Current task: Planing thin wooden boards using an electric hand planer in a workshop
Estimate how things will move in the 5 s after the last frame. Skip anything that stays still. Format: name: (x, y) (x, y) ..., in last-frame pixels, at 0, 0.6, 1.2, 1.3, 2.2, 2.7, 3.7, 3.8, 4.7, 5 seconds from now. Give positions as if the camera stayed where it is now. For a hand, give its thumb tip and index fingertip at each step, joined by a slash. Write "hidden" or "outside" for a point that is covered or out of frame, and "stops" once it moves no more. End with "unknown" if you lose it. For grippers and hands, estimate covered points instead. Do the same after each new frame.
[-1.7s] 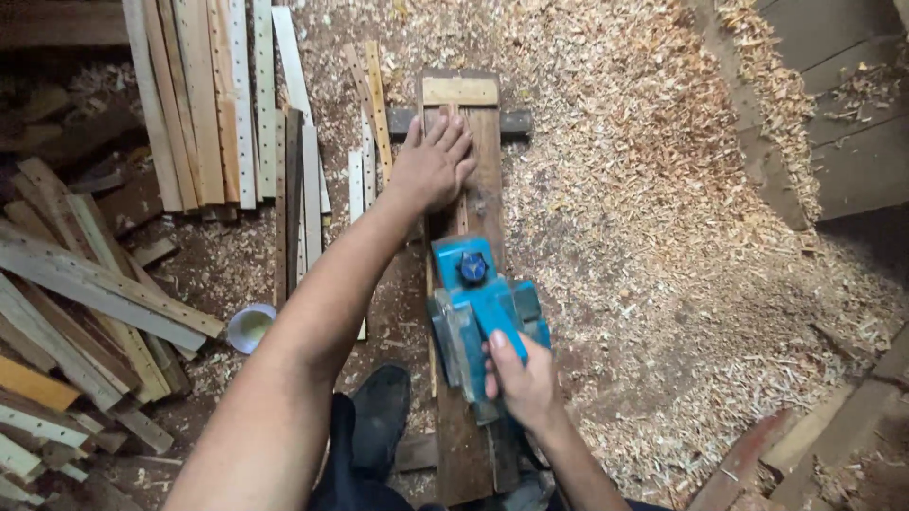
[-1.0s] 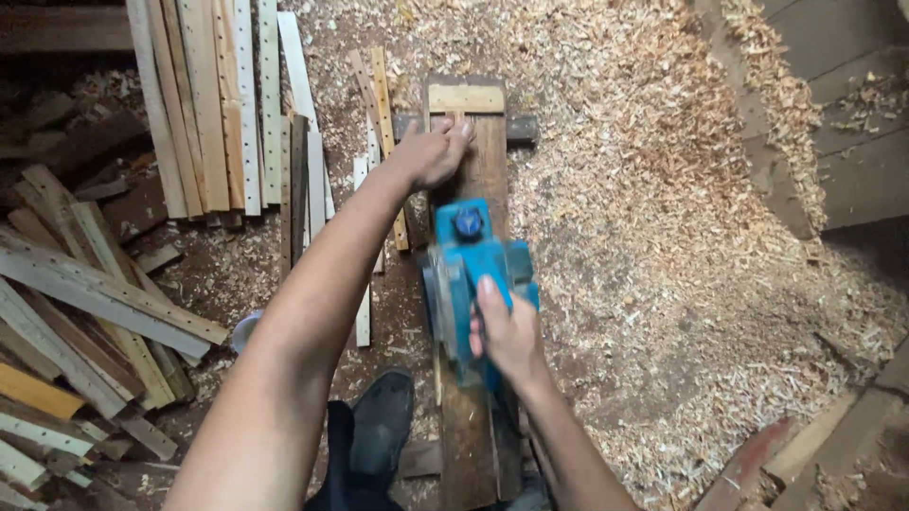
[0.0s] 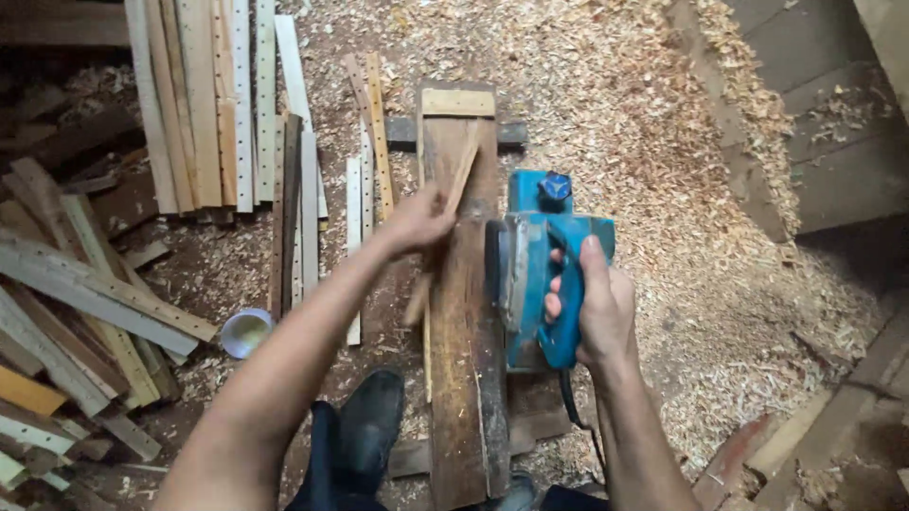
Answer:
blue electric hand planer: (547, 270) (527, 303) (482, 352) (479, 328) (471, 182) (514, 163) (487, 176) stops
pair of reddish drilled wood strips: (445, 220) (448, 226) (479, 207) (482, 196) (451, 232) (451, 232) (355, 132) (362, 111) (395, 119) (395, 119)
pair of white drilled wood strips: (354, 241) (354, 241) (354, 241) (354, 241) (354, 241) (354, 241) (354, 241) (354, 241) (313, 259) (313, 236)
plain grey-white wood strip: (310, 213) (310, 213) (310, 213) (310, 213) (310, 213) (310, 213) (310, 213) (310, 213) (301, 183) (322, 231)
left hand: (462, 222)/(450, 212) (460, 267)/(474, 260) (447, 200)/(487, 171) (450, 194)/(490, 167) (379, 156)/(412, 117) (452, 207)/(437, 226) (392, 171)/(373, 179) (382, 158)/(369, 158) (326, 244)/(307, 236) (335, 246)/(335, 233)
right hand: (590, 239)/(552, 259) (561, 273)/(531, 292) (503, 355)/(487, 379) (499, 336)/(481, 361) (488, 135)/(468, 178) (558, 87)/(523, 132) (368, 232)/(366, 196) (383, 220)/(398, 179) (367, 298)/(367, 300) (367, 297)/(371, 288)

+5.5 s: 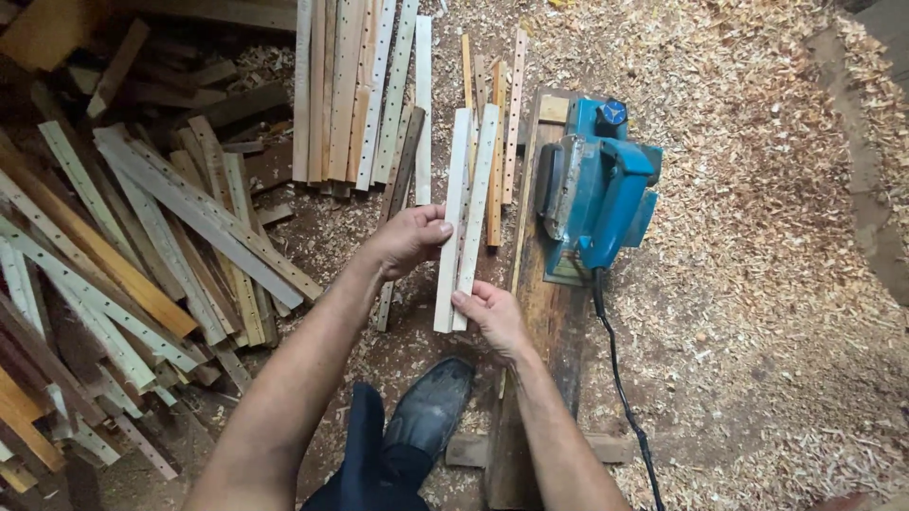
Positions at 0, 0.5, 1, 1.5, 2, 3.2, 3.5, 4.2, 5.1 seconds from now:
blue electric hand planer: (596, 189) (596, 189) (596, 189) (596, 189) (596, 189) (618, 267) (598, 330) (565, 360) (576, 349)
pair of white drilled wood strips: (476, 217) (440, 185) (388, 107) (448, 184) (459, 199) (546, 223) (561, 223) (560, 214) (551, 216)
plain grey-white wood strip: (453, 220) (424, 187) (287, 83) stops
left hand: (451, 226)/(455, 216) (420, 223)/(415, 198) (349, 136)/(357, 147) (409, 196)/(414, 190) (450, 219)/(447, 203) (547, 251)/(539, 209) (589, 220)/(579, 164) (549, 222)/(538, 215) (533, 231)/(533, 230)
right hand: (458, 296)/(460, 285) (421, 257)/(427, 248) (398, 186)/(398, 188) (443, 252)/(444, 248) (444, 276)/(450, 264) (681, 230)/(637, 246) (654, 313)/(616, 321) (617, 359)/(580, 358) (626, 327)/(597, 365)

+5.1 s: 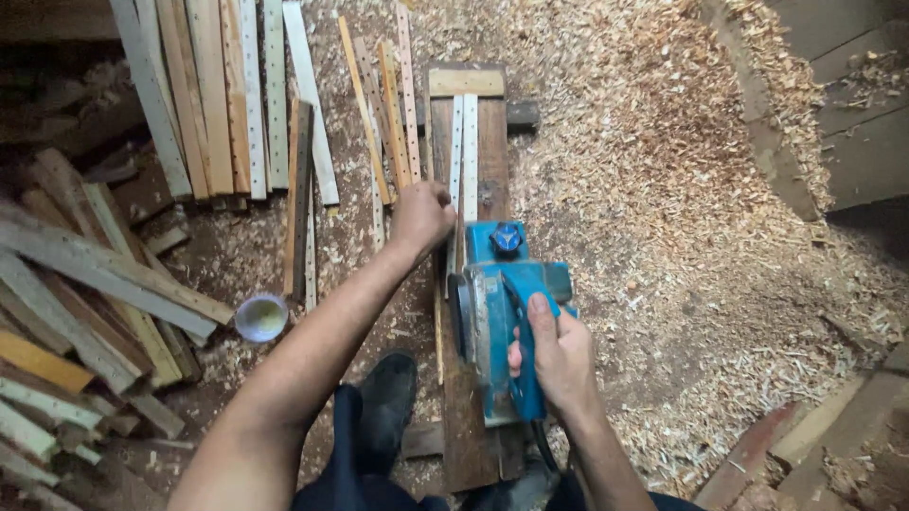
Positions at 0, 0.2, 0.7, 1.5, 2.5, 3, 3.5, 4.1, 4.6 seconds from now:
blue electric hand planer: (507, 321) (504, 306) (485, 335) (479, 256) (543, 191) (511, 211) (531, 272) (537, 304) (491, 346)
pair of white drilled wood strips: (463, 192) (466, 188) (468, 198) (467, 134) (475, 196) (436, 192) (471, 197) (477, 207) (477, 193)
left hand: (450, 210)/(451, 209) (454, 208)/(458, 206) (457, 184)/(480, 160) (431, 144)/(451, 104) (484, 214)/(467, 197) (443, 220)/(425, 186) (481, 185)/(461, 153) (503, 200)/(468, 165) (497, 172)/(468, 151)
right hand: (531, 293)/(514, 335) (525, 274)/(506, 315) (499, 336)/(486, 363) (496, 229)/(479, 267) (583, 127)/(553, 164) (541, 161)/(521, 191) (574, 228)/(544, 253) (580, 271)/(547, 290) (505, 357)/(489, 374)

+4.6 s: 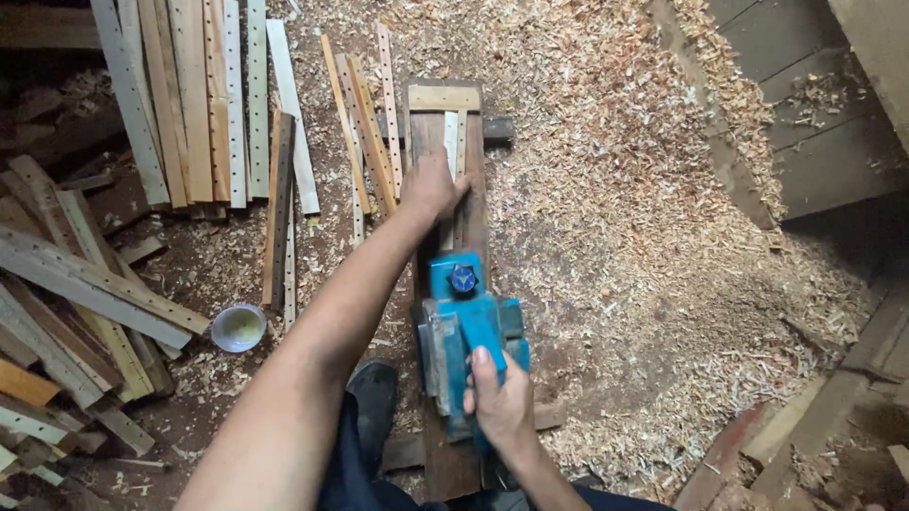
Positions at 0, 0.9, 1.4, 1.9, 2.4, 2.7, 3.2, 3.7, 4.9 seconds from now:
blue electric hand planer: (469, 348) (460, 121) (531, 217) (459, 166) stops
pair of white drilled wood strips: (453, 199) (446, 243) (448, 202) (381, 176) (346, 91) (363, 72) stops
bunch of tan drilled wood strips: (278, 210) (278, 210) (278, 210) (278, 210) (278, 210) (278, 210) (273, 197) (295, 196) (356, 193)
left hand: (473, 180)/(445, 161) (370, 164)/(367, 177) (470, 230)/(442, 208) (391, 204)/(377, 198) (363, 135)/(362, 143) (368, 228)/(353, 224) (303, 229)/(268, 216) (324, 216)/(315, 210) (345, 214)/(315, 216)
right hand: (481, 355)/(466, 375) (482, 51)/(463, 102) (560, 160)/(538, 193) (474, 114)/(464, 160) (366, 184)/(375, 154) (359, 218)/(362, 203) (361, 246)/(368, 228) (323, 248)/(317, 260) (370, 257)/(373, 262)

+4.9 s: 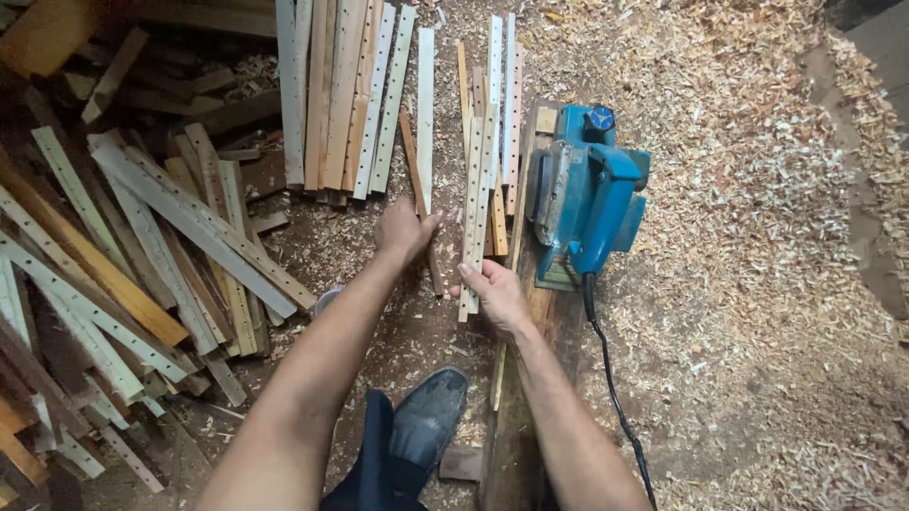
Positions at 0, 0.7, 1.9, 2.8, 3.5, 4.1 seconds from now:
blue electric hand planer: (584, 193) (584, 193) (633, 320) (556, 341) (579, 161) (660, 260)
bunch of tan drilled wood strips: (476, 210) (506, 208) (570, 246) (562, 223) (561, 281) (564, 230)
left hand: (446, 222)/(417, 218) (498, 213)/(491, 199) (586, 234)/(554, 193) (568, 186)/(567, 174) (497, 162)/(497, 154) (584, 238)/(554, 212)
right hand: (469, 271)/(469, 275) (485, 275)/(491, 282) (690, 292)/(645, 305) (580, 340)/(552, 353) (615, 103)/(586, 144) (733, 213)/(679, 239)

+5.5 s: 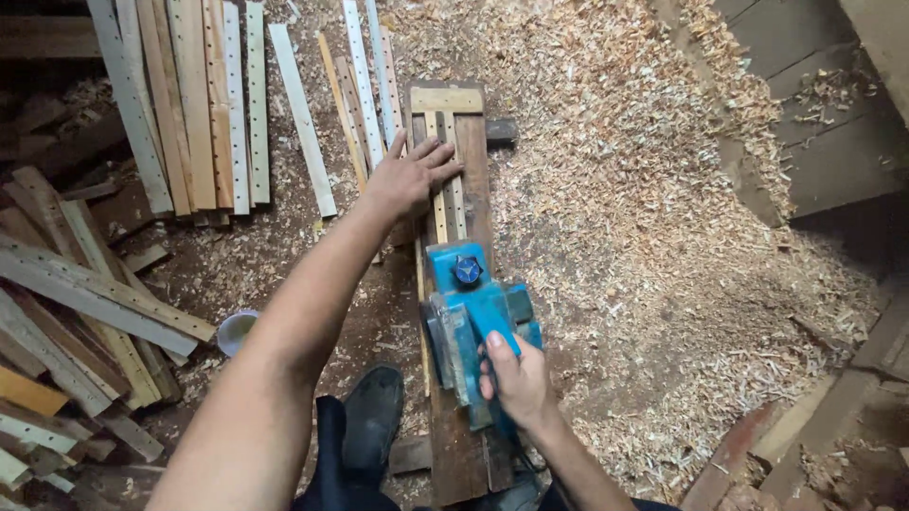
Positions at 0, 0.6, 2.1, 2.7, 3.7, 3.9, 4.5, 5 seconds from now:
blue electric hand planer: (476, 334) (471, 328) (479, 172) (471, 168) stops
bunch of tan drilled wood strips: (446, 207) (445, 203) (398, 200) (356, 126) (337, 123) stops
wide white wood slat: (303, 121) (303, 121) (303, 121) (303, 121) (312, 147) (321, 168) (329, 179) (325, 135)
left hand: (420, 186)/(465, 163) (432, 153)/(454, 151) (406, 209)/(395, 199) (365, 138)/(343, 126) (347, 214)/(340, 205) (346, 220)/(346, 219) (352, 205)/(345, 198) (292, 229)/(293, 216)
right hand: (493, 337)/(481, 360) (484, 328)/(467, 347) (499, 112)/(480, 147) (352, 188)/(364, 160) (362, 245)/(364, 236) (331, 249)/(352, 224) (359, 262)/(358, 260) (295, 268)/(297, 242)

